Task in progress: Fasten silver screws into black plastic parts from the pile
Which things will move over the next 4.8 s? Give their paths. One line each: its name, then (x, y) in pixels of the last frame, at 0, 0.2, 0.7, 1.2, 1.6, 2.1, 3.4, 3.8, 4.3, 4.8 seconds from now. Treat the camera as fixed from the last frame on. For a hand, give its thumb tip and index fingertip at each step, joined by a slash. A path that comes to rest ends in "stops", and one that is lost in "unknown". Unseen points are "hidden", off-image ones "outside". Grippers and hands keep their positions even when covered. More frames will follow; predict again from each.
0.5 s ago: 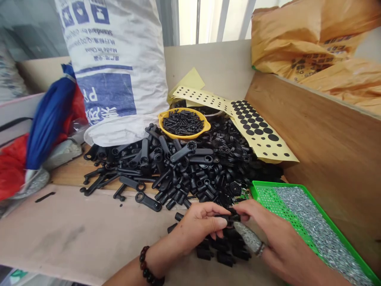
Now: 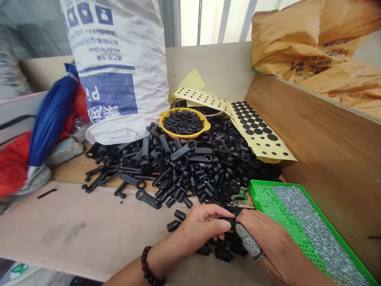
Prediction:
black plastic cylinder part: (227, 223) (229, 226) (237, 236) (241, 249) (234, 243) (238, 251) (232, 258) (227, 254) (210, 226) hidden
left hand: (232, 227)/(235, 220) (233, 232)/(239, 224) (240, 238)/(246, 234) (242, 253)/(250, 248) (239, 248)/(244, 242) (244, 255)/(249, 250) (237, 259)/(242, 256) (235, 263)/(236, 255) (212, 228)/(215, 226) (185, 207)/(189, 210)
right hand: (247, 233)/(241, 240) (246, 233)/(242, 245) (248, 242)/(245, 255) (246, 248)/(244, 261) (253, 257)/(242, 257) (251, 261)/(243, 267) (246, 276)/(239, 275) (248, 277)/(233, 269) (250, 241)/(230, 231) (257, 216)/(241, 212)

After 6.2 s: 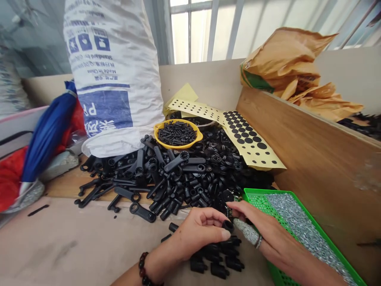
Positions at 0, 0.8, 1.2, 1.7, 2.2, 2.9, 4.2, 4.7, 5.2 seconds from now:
black plastic cylinder part: (227, 226) (222, 234) (224, 241) (226, 260) (227, 271) (227, 261) hidden hidden (214, 251)
black ribbed plastic pin: (229, 212) (239, 235) (234, 242) hidden hidden hidden hidden hidden hidden
left hand: (238, 240)/(232, 229) (224, 244)/(229, 232) (227, 247)/(234, 235) (226, 267)/(233, 254) outside/(237, 269) (226, 265)/(235, 258) unknown
right hand: (244, 226)/(227, 213) (271, 249)/(244, 240) (254, 254)/(231, 245) (234, 269)/(229, 276) (234, 273)/(231, 283) (231, 261)/(234, 277) unknown

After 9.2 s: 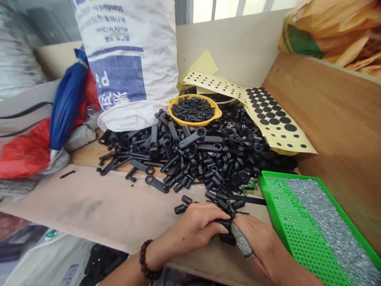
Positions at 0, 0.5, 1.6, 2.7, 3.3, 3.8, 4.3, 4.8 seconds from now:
black plastic cylinder part: (224, 224) (224, 224) (226, 225) (227, 227) (229, 236) (230, 227) (229, 225) (229, 223)
left hand: (231, 229)/(233, 223) (231, 227)/(233, 226) (226, 221)/(232, 219) (227, 228)/(237, 225) (229, 228)/(237, 235) (230, 228)/(239, 228) (232, 226)/(239, 223) (230, 223)/(234, 219)
right hand: (243, 237)/(236, 240) (241, 239)/(232, 240) (241, 239)/(234, 241) (238, 236)/(233, 244) (247, 251)/(237, 255) (243, 238)/(238, 244) (239, 234)/(233, 242) (245, 238)/(233, 237)

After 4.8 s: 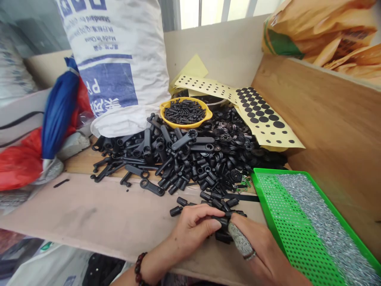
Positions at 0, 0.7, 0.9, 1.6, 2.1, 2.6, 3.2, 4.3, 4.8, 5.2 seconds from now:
black plastic cylinder part: (221, 223) (223, 225) (227, 228) (222, 225) (226, 229) (222, 225) (219, 227) (212, 213) (210, 216) hidden
left hand: (222, 223)/(226, 219) (226, 227)/(229, 223) (226, 231)/(233, 226) (227, 228)/(230, 219) (226, 235)/(234, 226) (225, 228)/(226, 220) (224, 233)/(226, 225) (210, 216)/(215, 212) (207, 216)/(214, 214) (194, 198)/(197, 198)
right hand: (237, 237)/(226, 236) (238, 238)/(236, 247) (228, 229)/(238, 242) (238, 241)/(229, 243) (229, 233)/(230, 249) (233, 234)/(226, 238) (232, 235)/(227, 241) (228, 223)/(217, 224) (224, 227)/(216, 229) (239, 220)/(220, 207)

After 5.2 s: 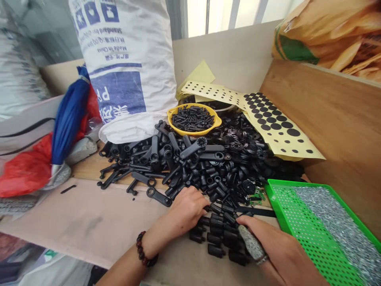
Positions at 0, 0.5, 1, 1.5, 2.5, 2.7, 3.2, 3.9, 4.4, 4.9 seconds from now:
left hand: (205, 210)/(208, 210) (201, 198)/(203, 205) (243, 224)/(234, 225) (219, 203)/(219, 201) (211, 196)/(210, 197) (216, 198)/(212, 197) (212, 195)/(210, 194) (236, 224)/(248, 220) (242, 229)/(253, 228) (243, 227)/(247, 224)
right hand: (260, 241)/(237, 225) (278, 243)/(252, 225) (257, 243)/(238, 223) (268, 236)/(249, 216) (268, 235)/(249, 222) (265, 234)/(248, 222) (265, 232)/(248, 223) (267, 239)/(248, 234) (261, 245)/(249, 239) (247, 237)/(240, 235)

